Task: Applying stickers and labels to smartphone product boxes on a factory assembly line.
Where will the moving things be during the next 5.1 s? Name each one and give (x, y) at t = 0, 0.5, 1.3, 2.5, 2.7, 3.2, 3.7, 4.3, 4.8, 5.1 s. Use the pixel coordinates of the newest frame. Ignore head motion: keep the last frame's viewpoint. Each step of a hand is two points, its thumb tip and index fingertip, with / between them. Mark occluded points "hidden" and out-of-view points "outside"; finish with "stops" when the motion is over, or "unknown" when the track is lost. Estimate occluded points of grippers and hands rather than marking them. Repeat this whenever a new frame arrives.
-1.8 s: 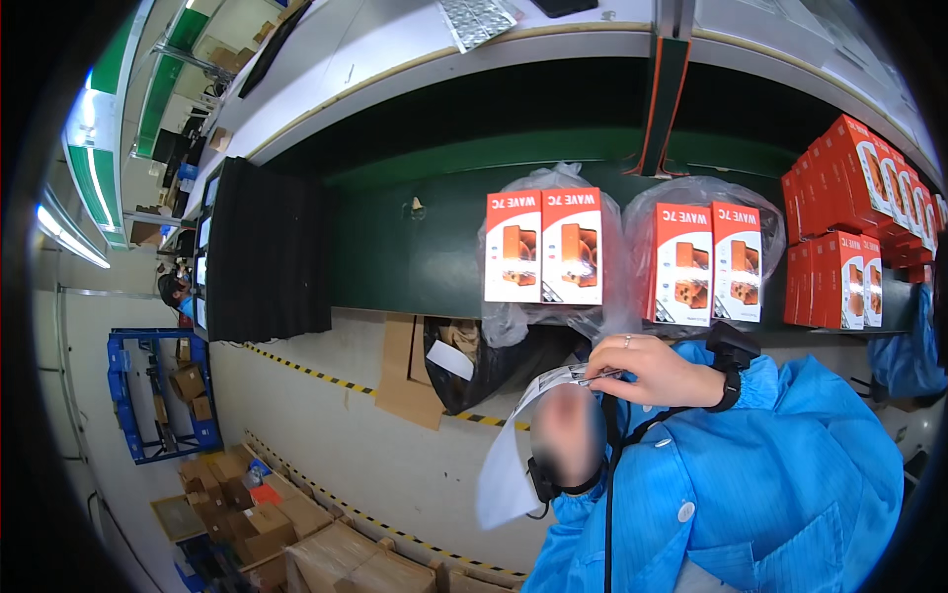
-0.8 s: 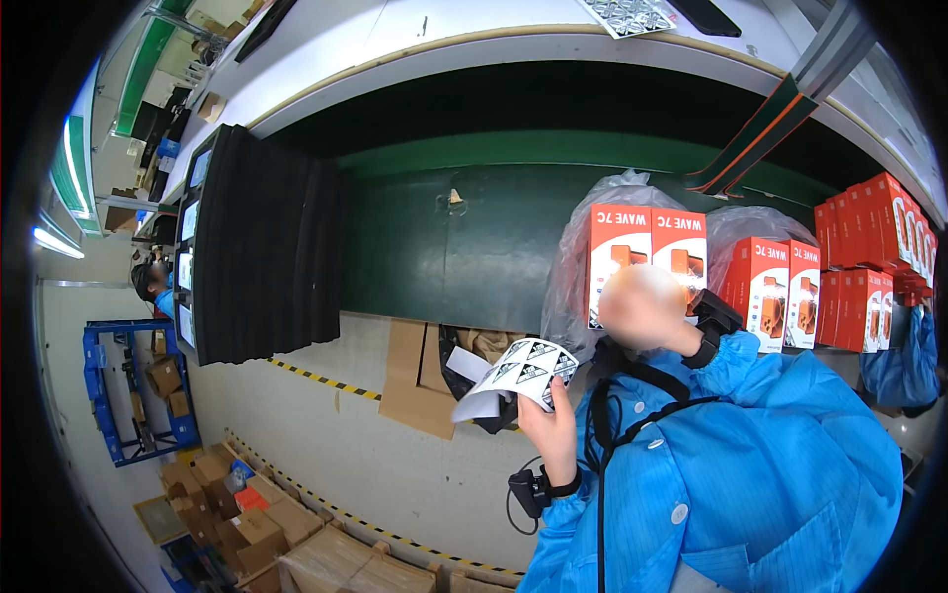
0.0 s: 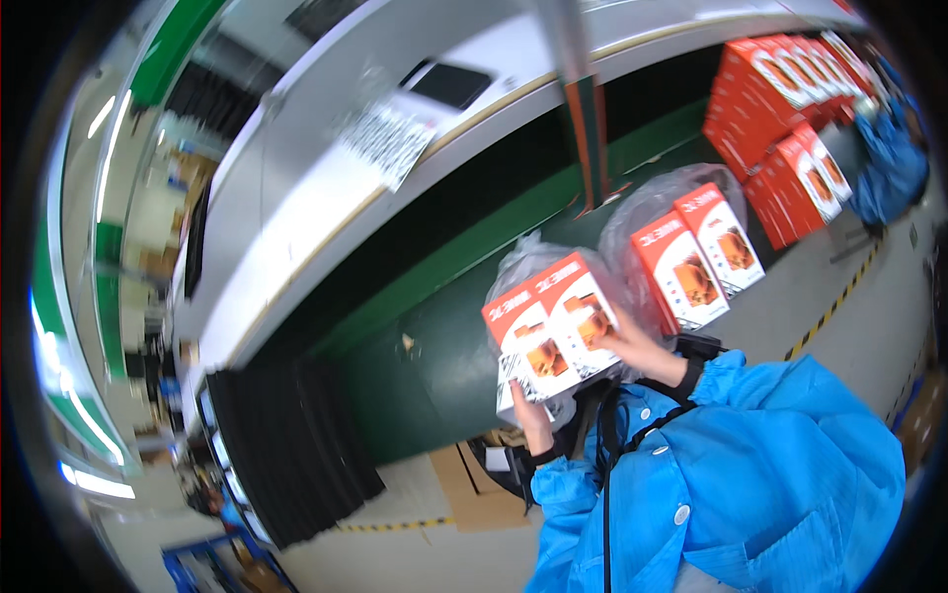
sheet of triangular stickers: (517, 378) (638, 317) (811, 208) (693, 143) hidden hidden hidden (753, 170) hidden hidden
pair of red and white phone boxes: (554, 326) (728, 249) (857, 165) (816, 176) (812, 182) (804, 180) (804, 178) (831, 168) (806, 180) (768, 141)
stack of red phone boxes: (800, 185) (800, 185) hidden (787, 178) (782, 186) (772, 186) (769, 185) (788, 190) (754, 212) (721, 170)
left hand: (509, 382)/(518, 366) (669, 329)/(666, 319) (824, 215)/(812, 211) (692, 135)/(700, 133) (697, 154)/(708, 155) (700, 150)/(709, 151) (707, 141)/(715, 141) (786, 189)/(792, 189) (759, 207)/(765, 205) (742, 216)/(748, 211)
right hand: (596, 341)/(595, 303) (756, 263)/(750, 231) (867, 177)/(845, 163) (845, 186)/(830, 183) (842, 201)/(831, 197) (828, 209)/(816, 207) (812, 209)/(801, 207) (793, 208)/(781, 217) (748, 205)/(729, 213) (739, 176)/(721, 182)

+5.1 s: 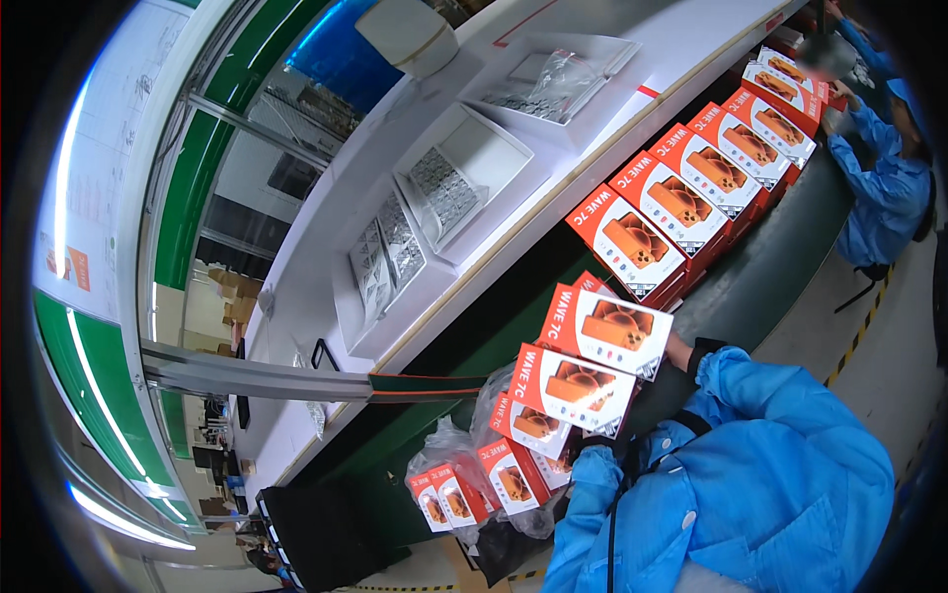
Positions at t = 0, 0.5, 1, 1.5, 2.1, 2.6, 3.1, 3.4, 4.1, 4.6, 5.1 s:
sheet of triangular stickers: hidden hidden (524, 360) (496, 366) (419, 499) (494, 507) (502, 498) (500, 494) (555, 551) (521, 582) (486, 568)
pair of red and white phone boxes: (590, 360) (571, 321) (562, 307) stops
stack of red phone boxes: (588, 356) (596, 338) (595, 325) (603, 318) stops
red and white phone box: hidden (524, 407) (524, 407) (524, 407) (524, 407) (520, 404) (530, 455) (541, 456) (533, 462) stops
left hand: (579, 425)/(598, 411) (568, 415)/(583, 400) (561, 382)/(573, 368) (505, 360)/(512, 336) (434, 511)/(438, 479) (517, 493)/(508, 484) (519, 478)/(506, 473) (519, 477)/(503, 470) (585, 562)/(574, 548) (572, 575)/(560, 567) (534, 575)/(530, 569)
right hand: (649, 321)/(637, 324) (654, 315)/(636, 318) (640, 334)/(626, 340) (642, 375)/(633, 382) (599, 408)/(594, 410) (560, 389)/(546, 373) (563, 497)/(539, 484) (560, 462)/(554, 425) (592, 549)/(594, 551) (581, 573)/(568, 571) (545, 571)/(542, 567)

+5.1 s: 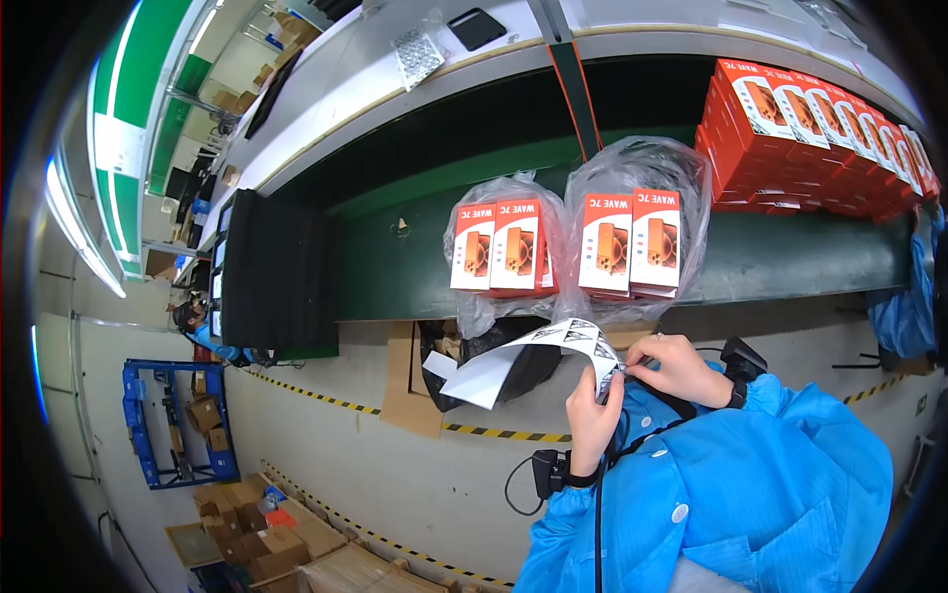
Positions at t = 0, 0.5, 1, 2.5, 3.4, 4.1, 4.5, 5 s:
sheet of triangular stickers: (548, 344) (560, 317) (557, 300) (529, 303) (517, 345) (518, 344) (536, 305) (535, 315)
triangular sticker: (618, 371) (638, 284) (636, 286) (635, 269) stops
triangular sticker: hidden hidden hidden (577, 300) (589, 286) (587, 282) hidden hidden
left hand: (618, 374)/(609, 365) (581, 336)/(579, 331) (582, 321)/(579, 320) (579, 323)/(577, 313) (531, 342)/(541, 339) (527, 342)/(539, 339) (562, 344)/(567, 350) (529, 314)/(525, 310)
right hand: (634, 373)/(635, 364) (646, 287)/(648, 285) (642, 281)/(642, 282) (593, 312)/(587, 297) (593, 287)/(598, 287) (589, 284)/(597, 276) (568, 291)/(575, 288) (537, 307)/(535, 293)

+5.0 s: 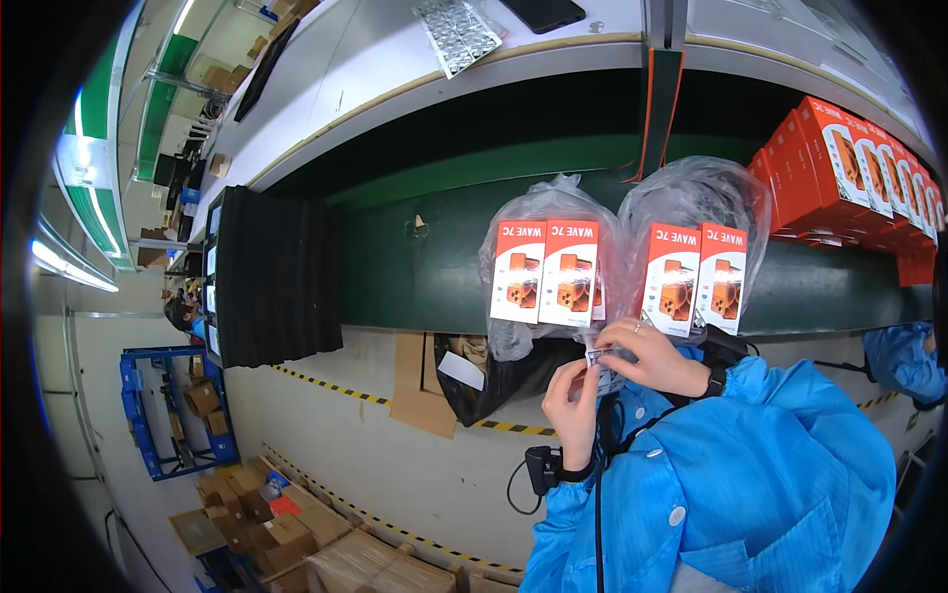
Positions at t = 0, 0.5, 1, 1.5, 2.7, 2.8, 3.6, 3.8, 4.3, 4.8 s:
sheet of triangular stickers: (600, 371) (546, 348) (491, 359) (490, 351) (485, 367) (484, 368) (471, 351) (471, 349) (469, 343) (529, 327)
triangular sticker: hidden (554, 352) (552, 313) (553, 314) (533, 313) (533, 313) hidden hidden hidden hidden
triangular sticker: hidden hidden hidden hidden (480, 353) (479, 353) (506, 311) (505, 311) (506, 310) hidden
left hand: (592, 368)/(587, 362) (557, 368)/(545, 358) (493, 373)/(483, 367) (488, 364)/(480, 357) (489, 360)/(482, 355) (488, 360)/(482, 355) (451, 344)/(455, 343) (452, 342)/(456, 341) (449, 339)/(458, 340) (492, 292)/(505, 287)
right hand: (604, 364)/(602, 348) (563, 362)/(565, 353) (558, 314)/(564, 314) (560, 315)/(566, 315) (495, 358)/(495, 347) (494, 357)/(494, 347) (511, 310)/(517, 311) (512, 312)/(518, 311) (523, 307)/(534, 297) (570, 307)/(590, 273)

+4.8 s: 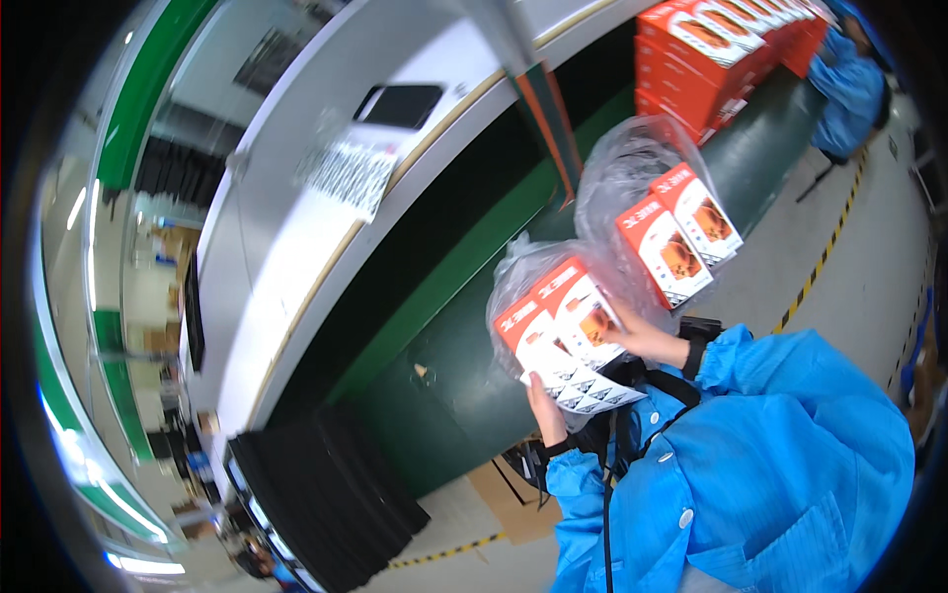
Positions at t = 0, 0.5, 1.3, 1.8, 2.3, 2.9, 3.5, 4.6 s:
sheet of triangular stickers: (582, 382) (684, 329) (757, 252) (753, 204) (747, 237) (731, 286) (692, 317) (697, 305)
pair of red and white phone boxes: (563, 325) (682, 235) (758, 168) (762, 152) stops
triangular sticker: hidden hidden hidden hidden hidden (734, 272) (698, 272) hidden
left hand: (530, 379)/(536, 367) (646, 304)/(631, 289) (741, 223)/(719, 210) (733, 189)/(727, 198) (756, 245)/(739, 243) (734, 283)/(718, 280) (687, 318)/(668, 318) (700, 310)/(685, 312)
right hand: (606, 339)/(599, 299) (735, 233)/(724, 203) (800, 174)/(774, 154) (777, 175)/(769, 155) (767, 224)/(759, 216) (743, 270)/(737, 262) (702, 269)/(701, 267) (703, 278)/(702, 278)

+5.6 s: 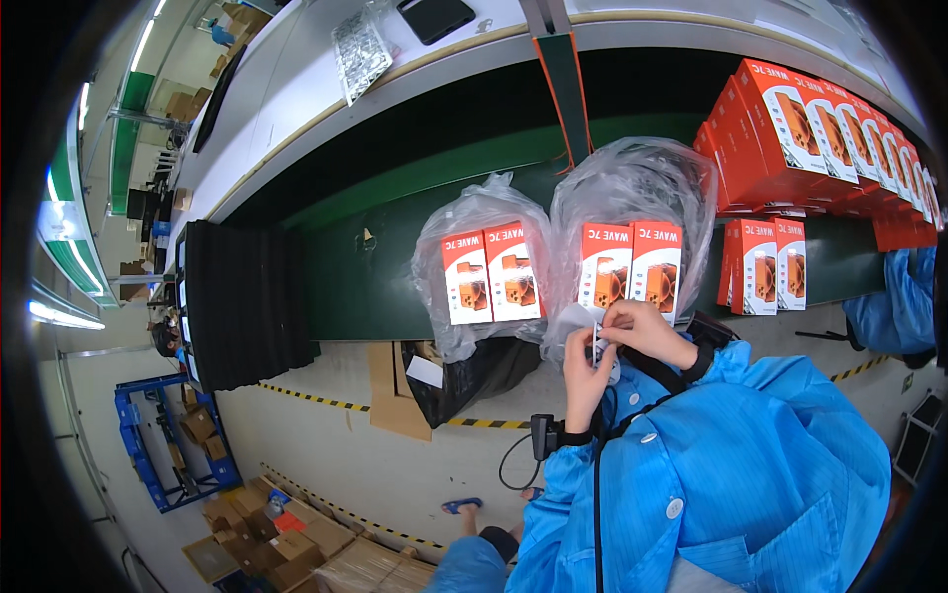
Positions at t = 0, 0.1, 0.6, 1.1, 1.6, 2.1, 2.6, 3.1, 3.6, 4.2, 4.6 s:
sheet of triangular stickers: (590, 335) (582, 329) (565, 339) (560, 338) (536, 349) (502, 350) (469, 339) (467, 334) (481, 329) (448, 355) (444, 330)
triangular sticker: (598, 332) (598, 326) (585, 316) (585, 317) hidden hidden hidden hidden hidden hidden hidden
triangular sticker: hidden hidden hidden hidden hidden (504, 337) (506, 314) (506, 314) (497, 313) (484, 312) hidden
left hand: (600, 341)/(592, 333) (585, 340)/(577, 335) (556, 339)/(549, 342) (554, 342)/(547, 341) (534, 347)/(529, 345) (494, 342)/(488, 341) (471, 347)/(466, 347) (471, 345)/(467, 346) (473, 348)/(474, 343) (466, 355)/(467, 351) (460, 355)/(447, 347)
right hand: (604, 338)/(607, 331) (602, 331)/(606, 326) (590, 316)/(594, 316) (589, 317)/(596, 311) (556, 346)/(552, 337) (515, 339)/(519, 333) (517, 314)/(521, 313) (517, 315)/(523, 313) (487, 320)/(496, 323) (468, 352)/(465, 343) (463, 346)/(466, 340)

